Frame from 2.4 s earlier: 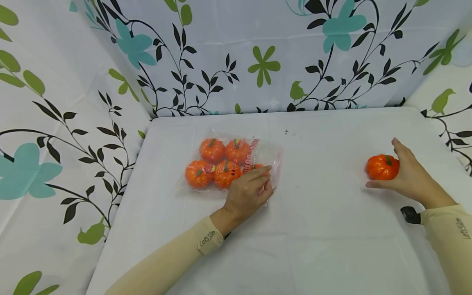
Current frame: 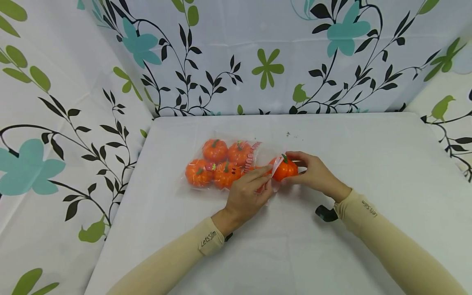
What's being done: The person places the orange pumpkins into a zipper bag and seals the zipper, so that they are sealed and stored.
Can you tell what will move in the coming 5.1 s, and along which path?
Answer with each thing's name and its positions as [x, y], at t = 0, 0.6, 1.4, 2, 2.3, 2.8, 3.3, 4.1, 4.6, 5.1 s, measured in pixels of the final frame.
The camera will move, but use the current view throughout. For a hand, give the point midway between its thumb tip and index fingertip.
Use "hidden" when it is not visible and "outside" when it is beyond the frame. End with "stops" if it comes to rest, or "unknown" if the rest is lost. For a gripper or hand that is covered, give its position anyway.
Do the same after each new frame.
clear zipper bag with pink print: [234, 166] [234, 167] [234, 167] [229, 168] [231, 170] stops
small orange pumpkin: [284, 169] [282, 163] [282, 155] [280, 169] [282, 168] [278, 159] [272, 159] [270, 159] stops
right hand: [280, 166] [281, 165] [278, 159] [280, 169] [284, 167] [280, 159] [277, 158] [278, 160] [278, 162] [270, 177]

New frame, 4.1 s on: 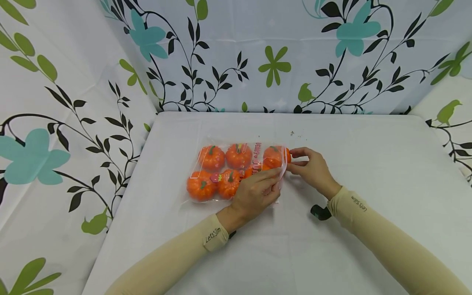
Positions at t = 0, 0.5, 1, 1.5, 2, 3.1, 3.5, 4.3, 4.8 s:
small orange pumpkin: [277, 157] [275, 157] [275, 157] [277, 158] [275, 160] [276, 159] [273, 159] [266, 156] [264, 155]
right hand: [283, 159] [282, 161] [274, 176] [271, 174] [272, 183] [282, 165] [279, 162] [274, 164] [272, 170]

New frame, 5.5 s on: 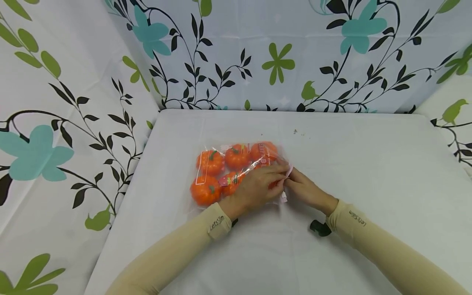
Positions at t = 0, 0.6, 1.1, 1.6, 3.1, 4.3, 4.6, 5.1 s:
clear zipper bag with pink print: [237, 173] [251, 159] [244, 164] stops
small orange pumpkin: [264, 154] [277, 144] [271, 147] stops
left hand: [282, 179] [293, 165] [290, 180] [288, 180] [291, 212] [287, 206] [288, 205] [288, 201]
right hand: [275, 168] [286, 159] [283, 163] [295, 164] [292, 205] [288, 202] [287, 200] [286, 186]

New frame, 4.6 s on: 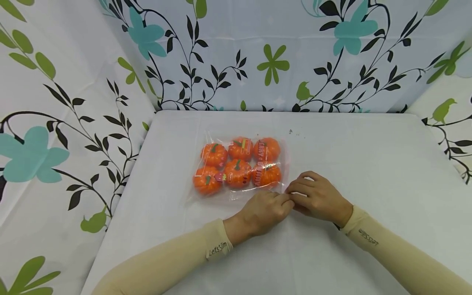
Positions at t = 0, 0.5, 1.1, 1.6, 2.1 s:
left hand: [284, 204] [283, 200] [286, 197] [285, 197] [286, 193]
right hand: [283, 199] [282, 185] [282, 166] [285, 150] [287, 139]

